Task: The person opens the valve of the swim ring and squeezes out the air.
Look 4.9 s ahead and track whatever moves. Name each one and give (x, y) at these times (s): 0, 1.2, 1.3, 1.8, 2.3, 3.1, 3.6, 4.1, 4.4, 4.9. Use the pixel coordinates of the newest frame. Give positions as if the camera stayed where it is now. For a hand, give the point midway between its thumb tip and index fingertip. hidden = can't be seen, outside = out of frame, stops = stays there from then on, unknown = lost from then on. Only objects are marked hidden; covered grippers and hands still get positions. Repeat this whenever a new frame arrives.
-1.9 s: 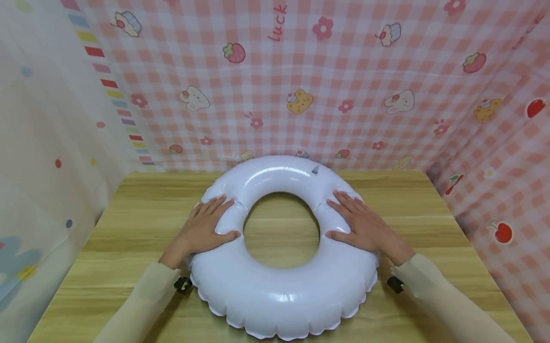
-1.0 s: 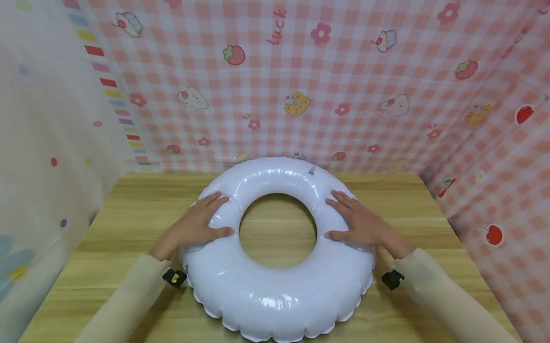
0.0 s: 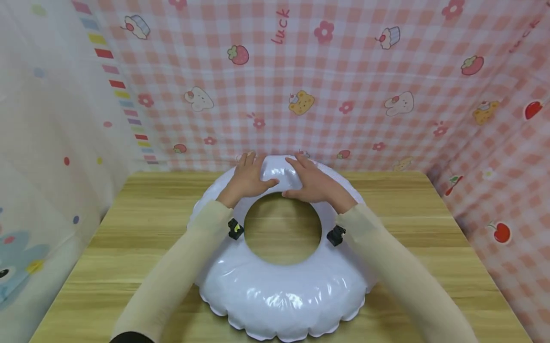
left hand: (270, 167) (275, 178) stops
right hand: (283, 174) (275, 186) (275, 187) (274, 189) stops

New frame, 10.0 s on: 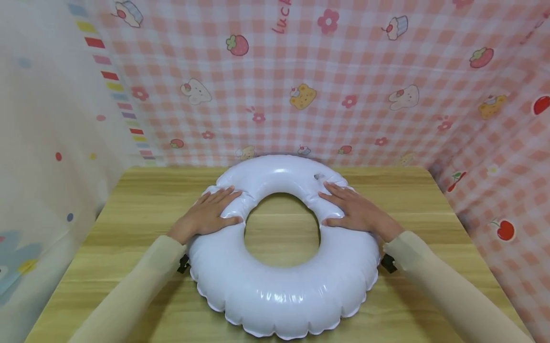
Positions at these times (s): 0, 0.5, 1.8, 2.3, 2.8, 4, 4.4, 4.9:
left hand: (241, 203) (243, 203) (241, 202) (233, 185) (232, 225) (232, 235) unknown

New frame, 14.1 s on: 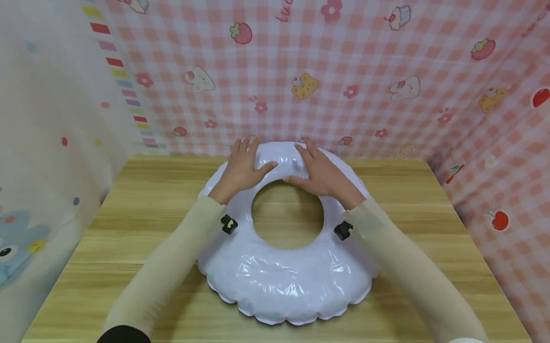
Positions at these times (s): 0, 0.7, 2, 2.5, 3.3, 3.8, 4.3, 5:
left hand: (266, 152) (277, 161) (278, 166) unknown
right hand: (290, 162) (281, 168) (282, 173) (283, 174) (280, 174) (280, 166) (296, 154) (327, 185)

